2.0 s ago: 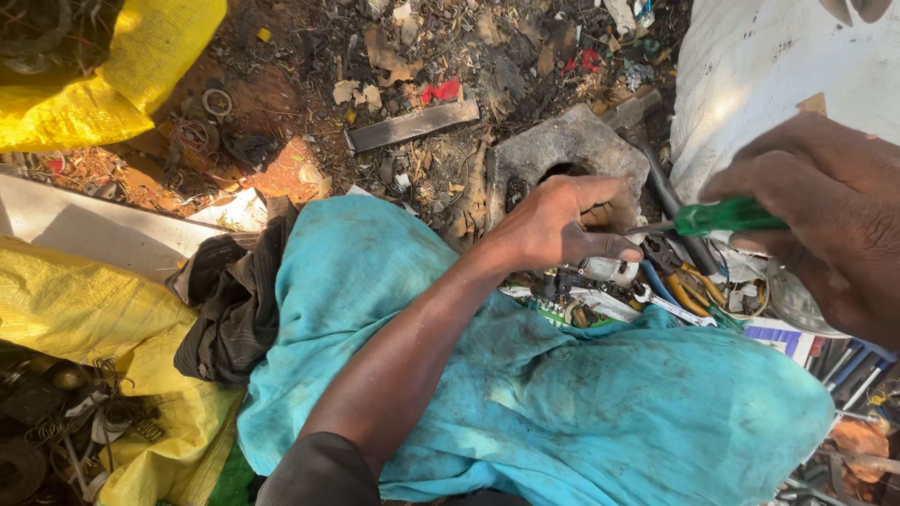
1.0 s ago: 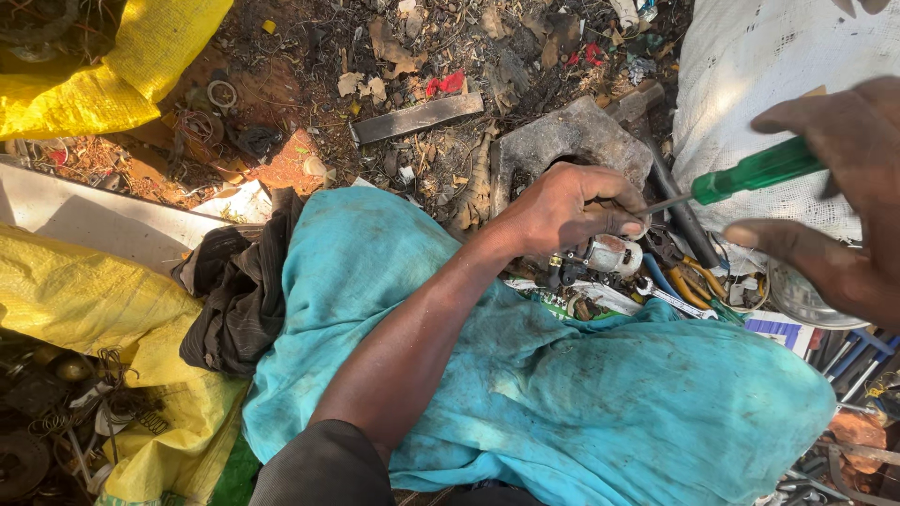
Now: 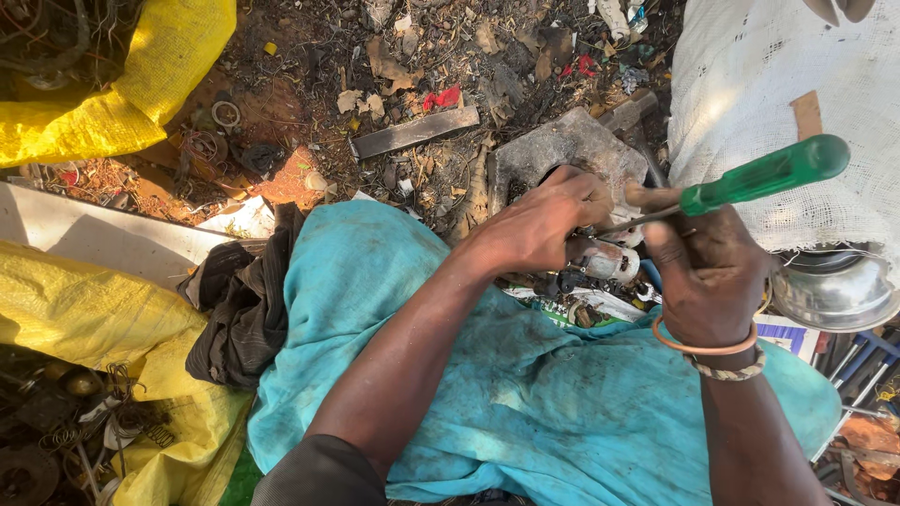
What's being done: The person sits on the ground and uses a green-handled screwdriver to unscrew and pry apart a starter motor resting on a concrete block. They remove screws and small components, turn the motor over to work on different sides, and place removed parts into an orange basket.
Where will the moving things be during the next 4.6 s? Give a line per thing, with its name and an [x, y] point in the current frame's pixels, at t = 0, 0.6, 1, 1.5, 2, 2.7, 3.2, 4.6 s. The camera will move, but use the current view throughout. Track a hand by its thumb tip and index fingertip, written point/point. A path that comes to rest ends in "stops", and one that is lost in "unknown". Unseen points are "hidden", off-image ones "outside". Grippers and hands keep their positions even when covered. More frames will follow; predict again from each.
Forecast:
green-handled screwdriver: [710, 195] [830, 315] [689, 281] [623, 248] [670, 255] [703, 254] [703, 253] [733, 330]
twin-cylinder motor assembly: [593, 247] [596, 242] [597, 242] [585, 238] [561, 227] [587, 225] [590, 225] [604, 244]
left hand: [604, 259]/[605, 228] [584, 247]/[605, 232] [584, 246]/[591, 231] [579, 223]/[560, 215] [532, 278]/[528, 236] [572, 258]/[591, 243] [587, 259]/[597, 246] [585, 217]/[597, 189]
right hand: [653, 233]/[662, 208] [741, 290]/[764, 284] [657, 285]/[660, 291] [590, 268]/[592, 263] [652, 262]/[648, 252] [665, 258]/[699, 232] [672, 256]/[703, 229] [722, 345]/[731, 333]

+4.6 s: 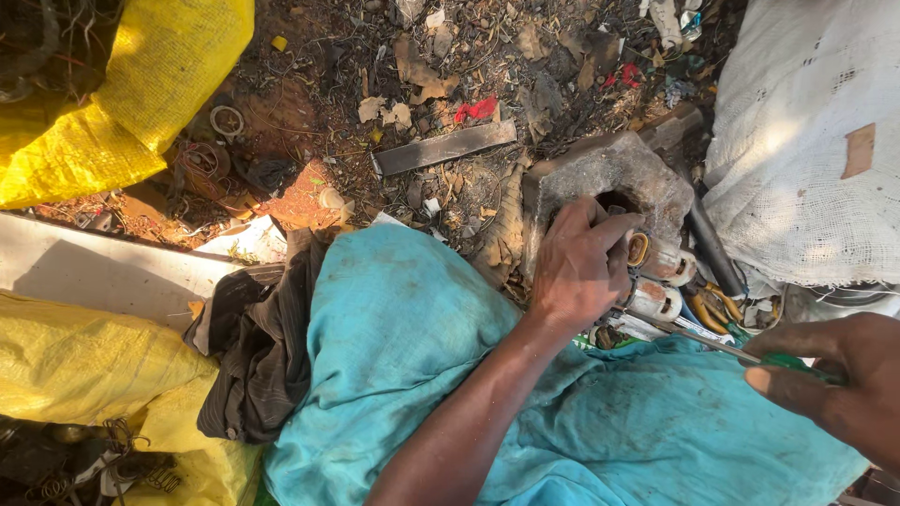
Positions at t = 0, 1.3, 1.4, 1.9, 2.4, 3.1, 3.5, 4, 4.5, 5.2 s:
green-handled screwdriver: [759, 361] [730, 304] [772, 315] [790, 300] [780, 303] [785, 310] [765, 305] [743, 287] [721, 322] [653, 273]
twin-cylinder motor assembly: [641, 274] [644, 264] [643, 262] [643, 260] [642, 261] [644, 262] [642, 263] [644, 274] [626, 259] [584, 248]
left hand: [621, 243]/[638, 216] [624, 222]/[636, 203] [621, 221]/[638, 200] [621, 228]/[637, 195] [619, 231]/[640, 211] [623, 237]/[642, 220] [620, 223]/[640, 211] [641, 238]/[648, 217] [623, 286]/[644, 258] [571, 266]/[572, 251]
right hand: [750, 379]/[754, 362] [806, 338]/[771, 291] [801, 339]/[778, 274] [785, 318]/[788, 264] [774, 322]/[785, 269] [798, 324]/[800, 307] [783, 307]/[801, 316] [759, 298]/[802, 258] [745, 338]/[749, 293] [626, 301]/[668, 263]

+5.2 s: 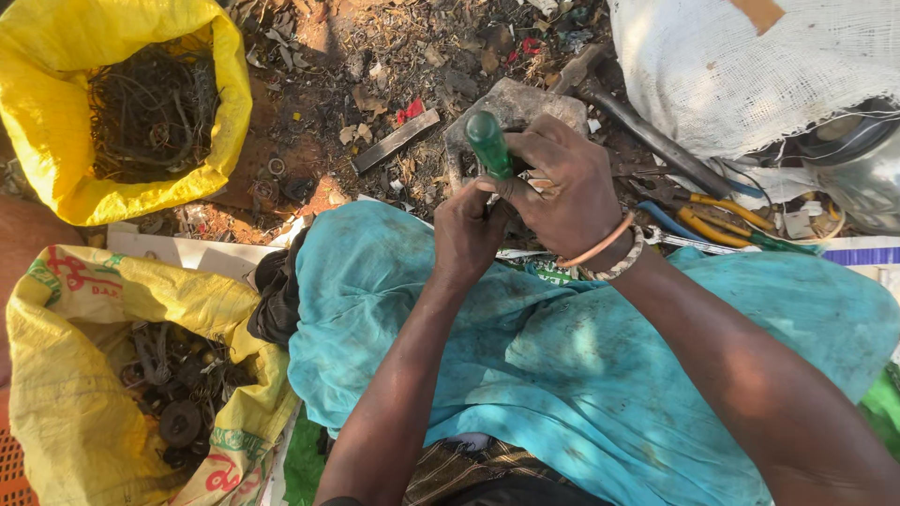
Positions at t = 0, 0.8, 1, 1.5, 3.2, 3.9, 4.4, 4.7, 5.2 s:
green-handled screwdriver: [495, 157] [506, 155] [517, 156] [555, 109] hidden [596, 133] [594, 125] [592, 129] [600, 122]
twin-cylinder motor assembly: [523, 186] [519, 195] [522, 184] [523, 180] [539, 160] [531, 175] [528, 176] [525, 183] [534, 179]
left hand: [508, 200]/[501, 186] [515, 216]/[508, 191] [511, 218]/[516, 195] [423, 198]/[432, 199] [538, 217]/[493, 136] [540, 221]/[490, 159] [523, 214]/[479, 165] [500, 206]/[485, 179] [480, 198]/[505, 210]
right hand: [487, 188]/[500, 144] [507, 195]/[500, 167] [505, 203]/[501, 171] [566, 153]/[560, 132] unknown

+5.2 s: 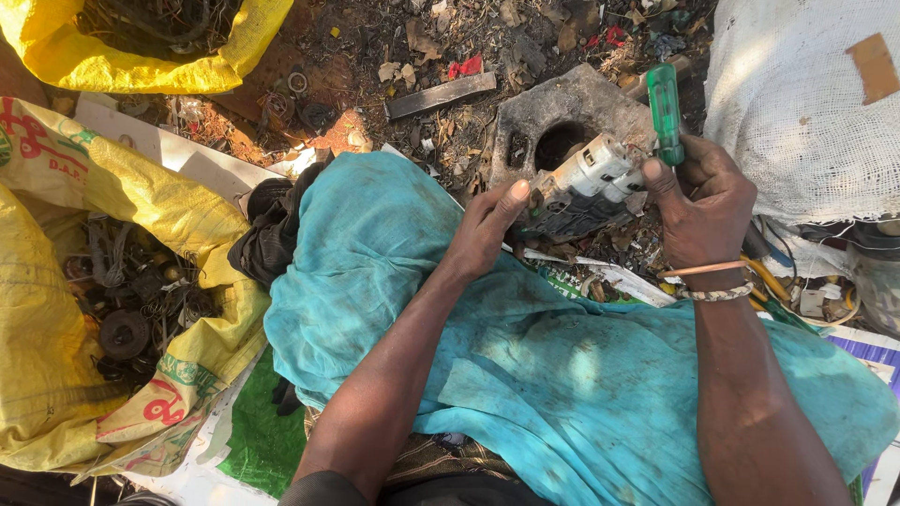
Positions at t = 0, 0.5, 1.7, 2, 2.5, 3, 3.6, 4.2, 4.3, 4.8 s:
green-handled screwdriver: [671, 148] [690, 139] [694, 141] [705, 141] [698, 165] [675, 168] [697, 143] [706, 147] [708, 148] [720, 140]
twin-cylinder motor assembly: [584, 187] [604, 186] [610, 199] [610, 190] [601, 198] [597, 200] [609, 191] [613, 196] [615, 200] [628, 194]
left hand: [519, 189]/[534, 207] [547, 206]/[563, 178] [561, 236]/[571, 186] [556, 234]/[562, 179] [540, 237]/[541, 159] [534, 237]/[537, 159] [538, 228]/[553, 161] [539, 229]/[562, 181] [537, 227]/[564, 183] [544, 227]/[573, 188]
right hand: [646, 162]/[672, 135] [681, 152]/[689, 135] [697, 148]/[692, 135] [700, 152]/[702, 130] [666, 191]/[686, 149] [659, 192]/[668, 150] [678, 161]/[689, 130] [683, 165]/[695, 141] [685, 167]/[697, 141] [702, 155]/[708, 135]

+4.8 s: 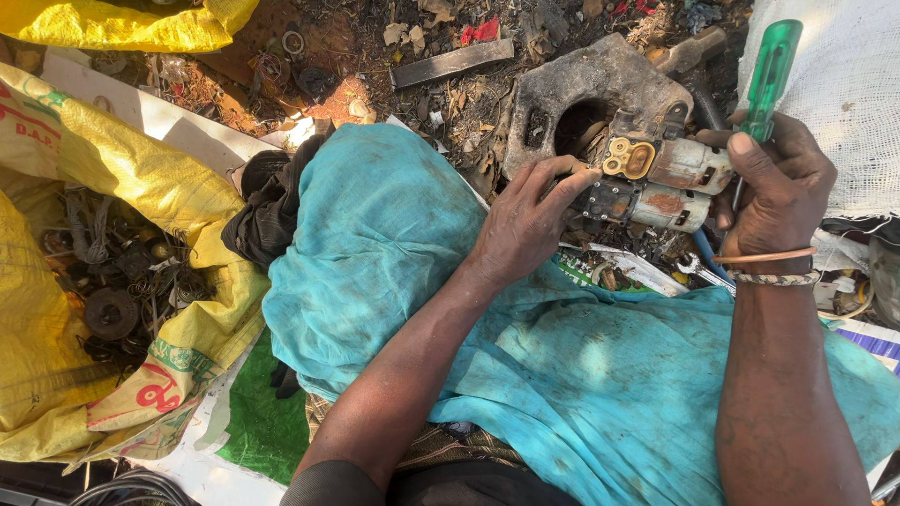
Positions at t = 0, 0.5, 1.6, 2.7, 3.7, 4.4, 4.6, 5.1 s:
green-handled screwdriver: [755, 124] [744, 144] [841, 154] [697, 135] [686, 172] [657, 134] [676, 140] [684, 117]
twin-cylinder motor assembly: [652, 180] [626, 173] [610, 168] [633, 172] stops
left hand: [557, 210]/[593, 171] [552, 169]/[603, 111] [593, 219]/[546, 141] [623, 234]/[662, 158] [608, 254]/[610, 136] [612, 246]/[615, 127] [611, 249]/[614, 129] [604, 246]/[614, 126]
right hand: [735, 139]/[740, 118] [695, 160]/[720, 137] [792, 140]/[816, 137] [704, 144]/[783, 75] [734, 174]/[764, 147] [744, 83]/[727, 105] [801, 67]/[750, 111] [850, 35]/[759, 124]

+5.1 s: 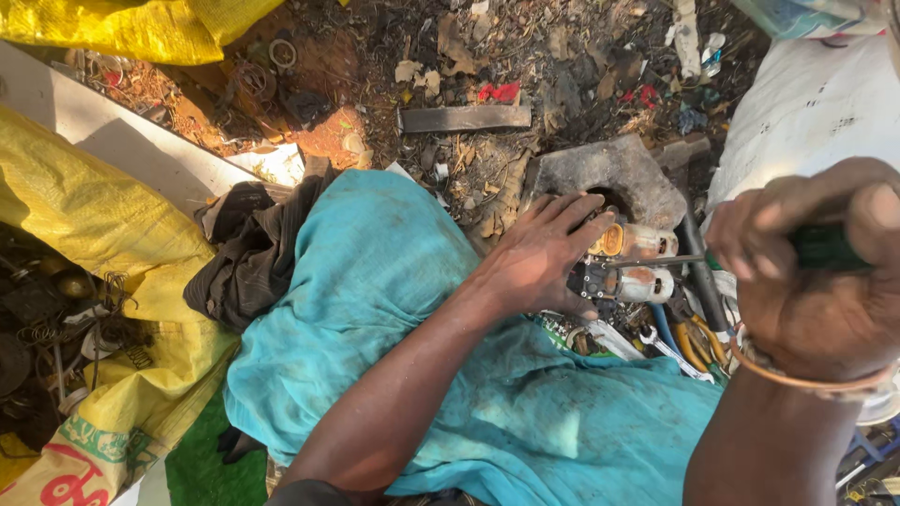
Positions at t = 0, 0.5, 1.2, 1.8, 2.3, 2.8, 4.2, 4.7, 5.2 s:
green-handled screwdriver: [713, 259] [694, 279] [722, 261] [756, 256] [773, 286] [778, 285] [764, 270] [783, 268] [737, 265]
twin-cylinder motor assembly: [622, 261] [626, 261] [631, 273] [630, 276] [635, 278] [635, 279] [628, 252] stops
left hand: [587, 320]/[612, 212] [621, 304]/[642, 235] [674, 283]/[678, 263] [667, 282]/[683, 259] [670, 288]/[679, 273] [671, 293]/[679, 276] [667, 307]/[649, 300] [681, 416]/[648, 391] [675, 309]/[659, 293]
right hand: [873, 247]/[778, 286] outside/[785, 286] [735, 305]/[767, 245] [780, 281]/[795, 269] [790, 307]/[793, 298] [813, 321]/[800, 279] [776, 257]/[805, 247] [799, 279]/[854, 278] [754, 269]/[793, 234]

